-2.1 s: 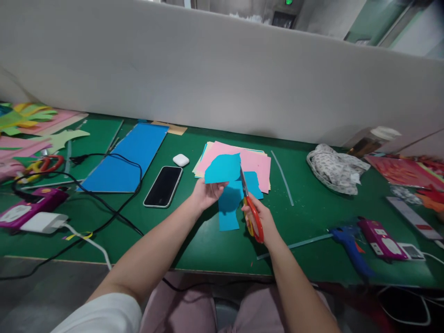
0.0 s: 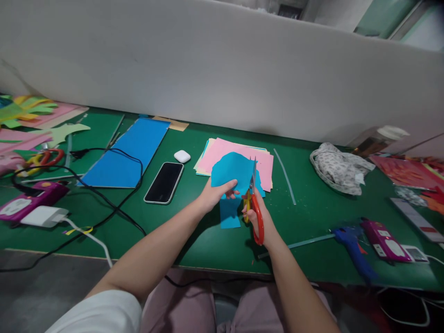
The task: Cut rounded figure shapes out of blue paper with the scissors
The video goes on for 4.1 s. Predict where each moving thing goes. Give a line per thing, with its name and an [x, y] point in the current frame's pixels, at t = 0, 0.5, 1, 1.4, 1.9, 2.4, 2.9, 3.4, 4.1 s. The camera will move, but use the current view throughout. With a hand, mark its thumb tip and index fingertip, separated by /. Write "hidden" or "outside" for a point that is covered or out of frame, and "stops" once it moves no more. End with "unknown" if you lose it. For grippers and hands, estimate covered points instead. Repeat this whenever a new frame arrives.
rounded blue paper cutout: [232, 172] [232, 172] [230, 169] [229, 166] [227, 163] [225, 162] [221, 161] [219, 163] [232, 170]
left hand: [239, 180]/[237, 185] [239, 180]/[236, 185] [236, 177]/[232, 182] [233, 175]/[228, 180] [229, 171]/[223, 179] [226, 167]/[218, 177] [223, 165]/[222, 171] [231, 174]/[227, 180] [249, 182]/[242, 190]
right hand: [248, 210]/[248, 185] [249, 204]/[247, 187] [247, 204]/[247, 187] [246, 203]/[247, 187] [245, 203]/[246, 189] [244, 204]/[245, 189] [237, 208]/[240, 192] [234, 216]/[239, 192] [251, 215]/[247, 187]

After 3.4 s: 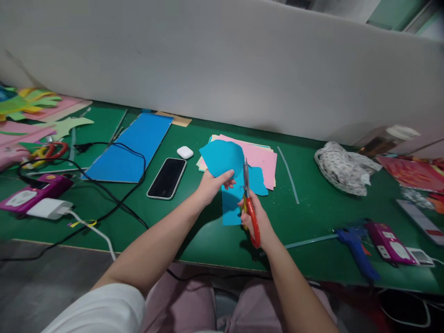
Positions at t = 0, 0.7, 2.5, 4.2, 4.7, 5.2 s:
red and yellow scissors: [248, 202] [259, 201] [283, 195] hidden [282, 195] [282, 195]
rounded blue paper cutout: [223, 159] [236, 167] [265, 162] [266, 160] [267, 158] [267, 155]
left hand: [236, 170]/[231, 177] [253, 180]/[246, 187] [277, 178]/[269, 185] [276, 177]/[268, 184] [273, 175]/[265, 181] [272, 171]/[264, 179]
right hand: [238, 213]/[242, 189] [256, 213]/[251, 185] [289, 204]/[273, 179] unknown

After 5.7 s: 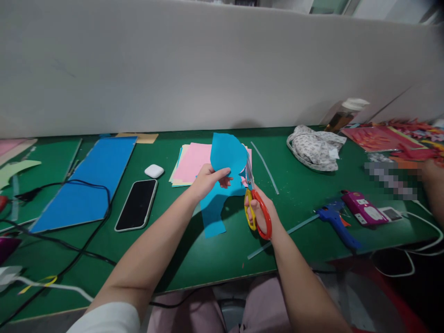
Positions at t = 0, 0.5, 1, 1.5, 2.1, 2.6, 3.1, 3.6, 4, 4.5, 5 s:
rounded blue paper cutout: [228, 154] [227, 152] [226, 148] [222, 151] [233, 160] [235, 164] [235, 163] [234, 163] [233, 162] [232, 160] [230, 158]
left hand: [232, 170]/[228, 181] [227, 166]/[222, 176] [222, 158]/[216, 168] [229, 160]/[229, 163] [239, 171]/[235, 177] [241, 175]/[235, 180] [240, 174]/[237, 181] [240, 174]/[236, 180] [238, 172]/[234, 181] [235, 171]/[232, 179] [233, 168]/[229, 177]
right hand: [250, 196]/[244, 182] [248, 197]/[244, 182] [243, 197]/[244, 182] [242, 204]/[240, 185] [249, 208]/[243, 183] [252, 204]/[246, 183] [252, 202]/[245, 185] [251, 200]/[247, 186] [249, 200]/[246, 186] [248, 199]/[245, 187] [245, 199]/[244, 186]

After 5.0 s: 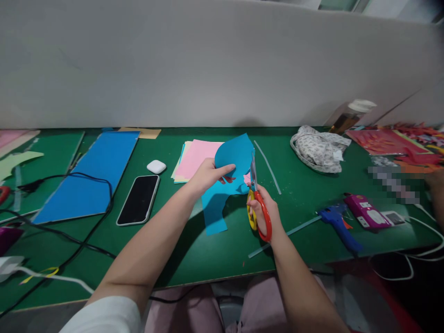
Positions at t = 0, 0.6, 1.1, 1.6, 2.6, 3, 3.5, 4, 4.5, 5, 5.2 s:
rounded blue paper cutout: [234, 155] [233, 153] [229, 151] [234, 157] [240, 162] [240, 162] [240, 163] [240, 163] [238, 161] [237, 159] [236, 157]
left hand: [237, 166]/[233, 175] [233, 163]/[229, 171] [228, 154]/[225, 160] [239, 164]/[234, 167] [248, 169]/[245, 170] [248, 170]/[244, 171] [248, 170]/[244, 172] [248, 170]/[244, 169] [247, 168]/[242, 169] [243, 165]/[240, 168] [242, 164]/[239, 168]
right hand: [248, 198]/[247, 185] [248, 198]/[246, 186] [245, 199]/[244, 185] [246, 207]/[245, 184] [250, 202]/[247, 184] [251, 201]/[247, 184] [250, 200]/[247, 184] stops

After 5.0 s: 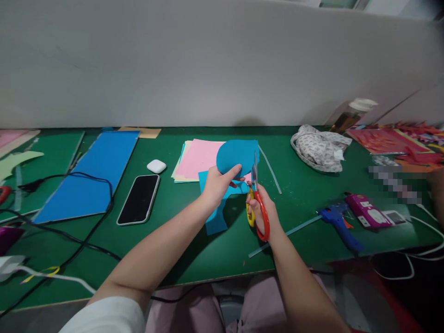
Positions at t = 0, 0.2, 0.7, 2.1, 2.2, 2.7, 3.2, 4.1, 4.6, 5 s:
rounded blue paper cutout: [237, 158] [236, 157] [234, 152] [233, 149] [233, 149] [246, 160] [249, 162] [246, 161] [244, 159] [242, 158]
left hand: [243, 165]/[240, 168] [242, 164]/[239, 167] [237, 159]/[233, 164] [232, 155]/[228, 161] [232, 155]/[228, 161] [244, 166]/[238, 172] [247, 170]/[241, 177] [245, 167]/[239, 173] [243, 165]/[237, 171] [239, 161]/[233, 168]

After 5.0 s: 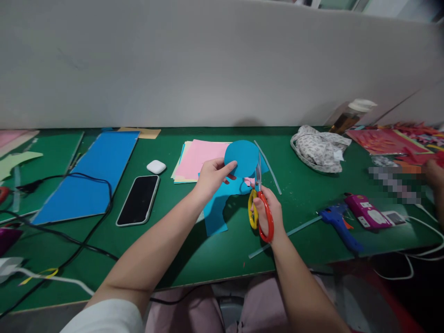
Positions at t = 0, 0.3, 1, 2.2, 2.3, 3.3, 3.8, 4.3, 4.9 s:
rounded blue paper cutout: [242, 159] [239, 160] [238, 164] [246, 171] [246, 170] [243, 164] [240, 160] [234, 160] [245, 168]
left hand: [239, 162]/[233, 169] [242, 161]/[235, 168] [244, 170]/[241, 176] [248, 179]/[245, 183] [247, 177]/[244, 182] [243, 171]/[239, 176] [239, 163]/[232, 170] [245, 166]/[237, 164] [252, 179]/[246, 172]
right hand: [253, 196]/[250, 186] [251, 198]/[248, 186] [254, 192]/[246, 188] [253, 195]/[254, 180] [253, 194]/[254, 180] [252, 193]/[252, 183] [250, 194]/[250, 185] [243, 201]/[246, 185] [254, 203]/[251, 180]

